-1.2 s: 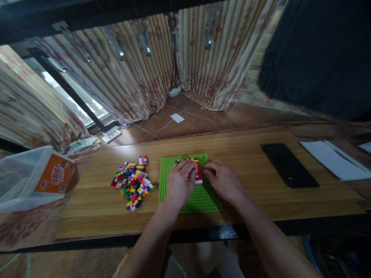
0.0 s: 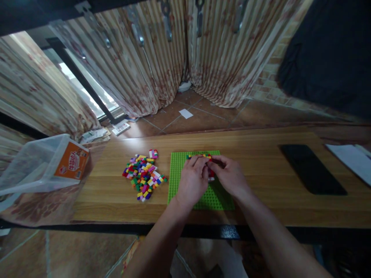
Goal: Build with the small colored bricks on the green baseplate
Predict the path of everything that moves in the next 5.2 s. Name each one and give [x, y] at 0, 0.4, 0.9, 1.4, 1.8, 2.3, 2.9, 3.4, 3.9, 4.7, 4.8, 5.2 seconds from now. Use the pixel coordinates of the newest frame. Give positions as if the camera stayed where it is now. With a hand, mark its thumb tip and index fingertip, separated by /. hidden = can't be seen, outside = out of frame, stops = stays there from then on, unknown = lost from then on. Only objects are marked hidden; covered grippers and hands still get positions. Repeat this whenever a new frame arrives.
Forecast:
small green brick: [166, 180] [167, 179] [167, 178] [175, 171] [200, 166] [208, 164] hidden hidden hidden hidden hidden hidden
left hand: [205, 166]/[211, 162] [189, 165]/[196, 160] [164, 181]/[171, 183] [173, 173]/[176, 174] [197, 168]/[204, 167] [205, 165]/[210, 165] [206, 165]/[209, 166] [202, 166]/[206, 159] [202, 167]/[206, 159] [168, 162]/[174, 155] [156, 163]/[161, 157] [153, 172]/[155, 171]
right hand: [208, 162]/[206, 159] [208, 162]/[207, 159] [212, 160]/[209, 160] [215, 157]/[212, 159] [215, 156]/[211, 159] [215, 157]/[210, 160] [214, 159]/[210, 161] [208, 161]/[208, 156] [206, 161]/[206, 157] [206, 162]/[209, 159] [207, 162]/[209, 160] [209, 161]/[210, 161]

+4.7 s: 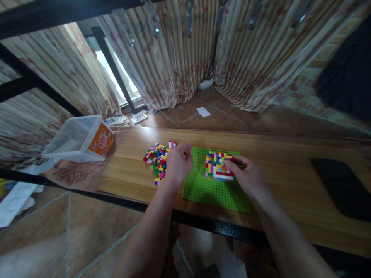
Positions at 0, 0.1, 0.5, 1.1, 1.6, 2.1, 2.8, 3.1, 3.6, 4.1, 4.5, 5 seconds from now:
small pink brick: hidden hidden hidden [204, 160] [220, 163] stops
small yellow brick: hidden hidden hidden hidden hidden hidden hidden hidden hidden [186, 152] [202, 159] [214, 162]
left hand: [187, 154]/[194, 148] [175, 153]/[180, 149] [170, 161]/[171, 161] [200, 160]/[204, 162] [219, 164]/[220, 166] [219, 161]/[217, 164] [217, 161]/[215, 157] [207, 154]/[206, 154] [168, 159]/[167, 158] [183, 154]/[185, 157] [198, 159]/[201, 162] [211, 163]/[215, 164]
right hand: [225, 161]/[227, 159] [226, 161]/[227, 159] [229, 160]/[228, 161] [237, 154]/[232, 157] [234, 156]/[229, 158] [227, 158]/[226, 156] [223, 159]/[226, 156] [225, 159]/[226, 158] [229, 158]/[227, 159] stops

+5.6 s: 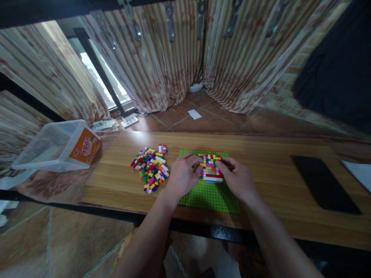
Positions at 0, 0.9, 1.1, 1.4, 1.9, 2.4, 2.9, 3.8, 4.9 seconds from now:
small yellow brick: [203, 164] [204, 161] [208, 163] [214, 165] [215, 164] [227, 158] [228, 158] [230, 158] [211, 165]
left hand: [200, 166]/[204, 167] [200, 161]/[203, 163] [204, 162]/[207, 165] [210, 166]/[213, 167] [217, 164]/[213, 166] [200, 164]/[202, 165] [201, 166]/[205, 164] [203, 165]/[206, 169] [210, 168]/[213, 168]
right hand: [217, 161]/[216, 160] [226, 158]/[222, 155] [213, 167]/[208, 161] [214, 167]/[211, 163] [214, 165]/[214, 163] [228, 158]/[228, 156] [228, 158]/[229, 157] [231, 158]/[230, 154] [213, 165]/[211, 162]

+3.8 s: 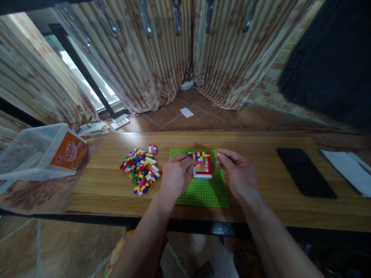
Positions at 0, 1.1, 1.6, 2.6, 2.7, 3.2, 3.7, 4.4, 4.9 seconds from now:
small yellow brick: [218, 154] [199, 163] [189, 161] [192, 163] [193, 163] hidden hidden hidden hidden
left hand: [193, 163]/[196, 166] [198, 166]/[202, 166] [185, 164]/[190, 164] [189, 163]/[193, 164] [190, 164]/[194, 168] [191, 166]/[194, 168] [190, 166]/[194, 165] [153, 162]/[150, 157] [162, 150]/[164, 147]
right hand: [218, 154]/[218, 151] [200, 162]/[199, 160] [212, 156]/[211, 155] [213, 156]/[212, 155] [213, 156]/[212, 155] [211, 156]/[210, 156] [211, 157]/[211, 156] [212, 157]/[212, 156] [212, 154]/[211, 154]

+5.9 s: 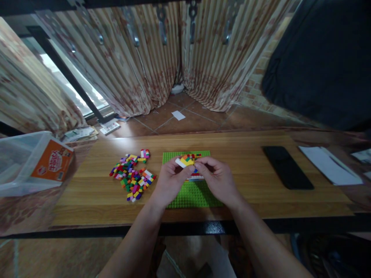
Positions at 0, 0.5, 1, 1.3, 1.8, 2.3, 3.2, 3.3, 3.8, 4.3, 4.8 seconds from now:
cluster of white, yellow, orange and blue bricks: [186, 162] [183, 162] [168, 158] [169, 158] [172, 160] [180, 161] [185, 163] [185, 163] [175, 159] stops
small yellow brick: hidden hidden hidden hidden hidden hidden [191, 165] [190, 165] [200, 161] [196, 167] [196, 167]
left hand: [198, 167]/[193, 168] [194, 166]/[189, 169] [180, 157]/[175, 160] [180, 159]/[175, 162] [184, 161]/[179, 164] [189, 163]/[185, 167] [196, 167]/[193, 171] [196, 168]/[193, 171] [184, 161]/[183, 165] stops
right hand: [195, 164]/[192, 168] [200, 159]/[198, 165] [198, 165]/[197, 167] [198, 164]/[198, 166] [196, 164]/[198, 165] [198, 160]/[195, 162] [193, 167]/[193, 171] [194, 167]/[193, 172] [202, 163]/[201, 164] [196, 166]/[196, 168] [196, 165]/[198, 165]

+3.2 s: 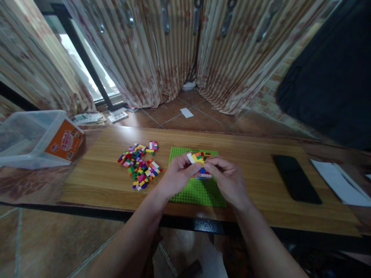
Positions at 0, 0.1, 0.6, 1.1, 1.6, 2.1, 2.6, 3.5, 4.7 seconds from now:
cluster of white, yellow, orange and blue bricks: [197, 159] [196, 159] [186, 153] [182, 153] [183, 153] [185, 154] [187, 153] [196, 157] [177, 148]
small yellow brick: [202, 161] [202, 161] [210, 159] [205, 164] [204, 165] [204, 164] hidden hidden hidden
left hand: [209, 163]/[203, 168] [209, 164]/[203, 167] [196, 156]/[193, 161] [192, 155]/[188, 159] [194, 157]/[190, 161] [195, 158]/[190, 162] [194, 157]/[193, 161] [204, 159]/[201, 166] [184, 146]/[182, 158]
right hand: [204, 164]/[203, 168] [204, 164]/[202, 168] [213, 161]/[211, 163] [204, 163]/[204, 166] [204, 163]/[206, 163] [204, 163]/[207, 164] [210, 157]/[209, 158] [201, 161]/[199, 164] [204, 162]/[203, 165]

